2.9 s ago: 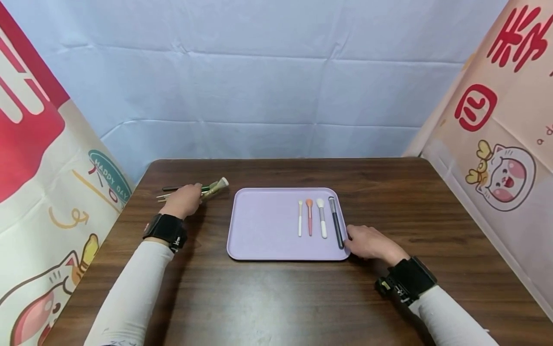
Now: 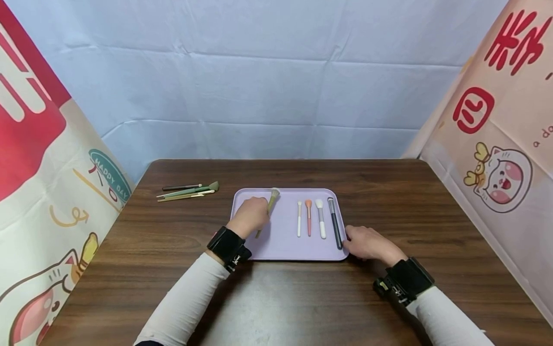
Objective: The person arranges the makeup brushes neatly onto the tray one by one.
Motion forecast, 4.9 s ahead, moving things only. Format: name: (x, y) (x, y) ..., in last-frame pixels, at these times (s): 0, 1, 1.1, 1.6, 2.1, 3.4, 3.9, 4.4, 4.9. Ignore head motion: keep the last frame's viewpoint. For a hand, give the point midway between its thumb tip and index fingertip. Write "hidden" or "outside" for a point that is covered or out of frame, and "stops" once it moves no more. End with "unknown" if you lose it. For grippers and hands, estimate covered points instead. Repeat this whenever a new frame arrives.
large olive makeup brush: (269, 210) (284, 214) (284, 215) (286, 216) stops
left hand: (271, 216) (289, 217) (290, 218) (292, 219) (291, 220) (289, 217) (280, 210) (263, 201) (245, 201)

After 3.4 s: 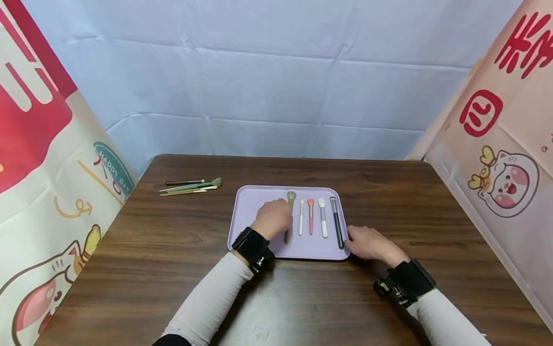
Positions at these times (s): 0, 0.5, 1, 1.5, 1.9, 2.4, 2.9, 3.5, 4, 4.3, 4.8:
left hand: (291, 215) (283, 208) (266, 199) (248, 198) (235, 197) (221, 198) (210, 197) (198, 196) (195, 196) (194, 196) (192, 191)

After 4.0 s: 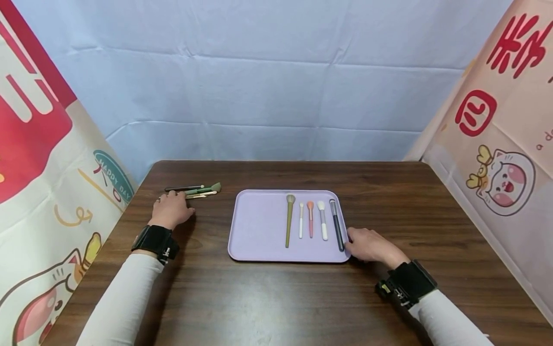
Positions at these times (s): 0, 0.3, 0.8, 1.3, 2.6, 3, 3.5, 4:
thin olive brush with small tip: (190, 197) (190, 197) (190, 197) (193, 198) (200, 195) (205, 196) (214, 199) (223, 201)
left hand: (194, 201) (194, 201) (191, 196) (193, 198) (202, 202) (207, 204) (218, 205) (229, 205)

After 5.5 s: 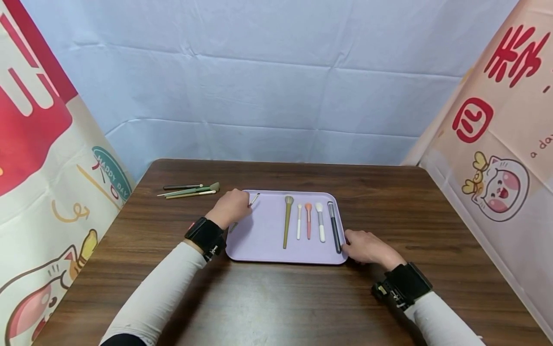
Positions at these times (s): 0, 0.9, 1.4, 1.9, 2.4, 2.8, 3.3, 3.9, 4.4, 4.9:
thin olive brush with small tip: (247, 209) (262, 217) (268, 218) (272, 218) stops
left hand: (255, 209) (267, 216) (273, 217) (278, 217) (280, 218) (281, 218) (282, 219) (281, 219) (279, 214) (272, 211)

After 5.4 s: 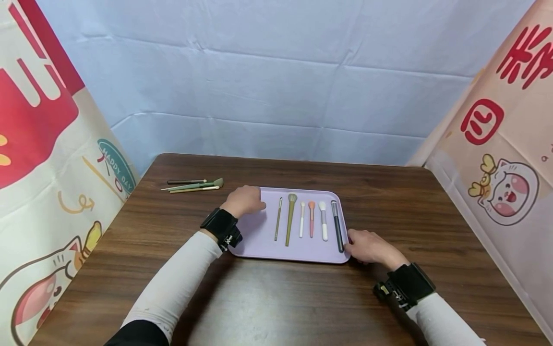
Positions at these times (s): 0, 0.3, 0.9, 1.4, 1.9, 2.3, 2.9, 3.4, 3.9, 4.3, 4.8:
left hand: (267, 205) (258, 202) (243, 199) (232, 198) (221, 198) (214, 198) (207, 195) stops

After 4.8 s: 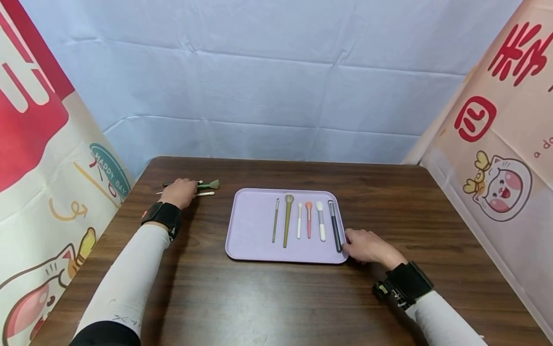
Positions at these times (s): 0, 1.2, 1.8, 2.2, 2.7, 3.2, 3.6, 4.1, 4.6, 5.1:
slim olive brush with white bristles: (195, 194) (196, 195) (202, 195) (210, 196) (218, 199) (226, 203) (233, 207) (240, 212) (247, 214) (254, 215)
left hand: (202, 194) (201, 195) (210, 193) (218, 194) (226, 196) (234, 201) (240, 203) (249, 206) (256, 207) (261, 210)

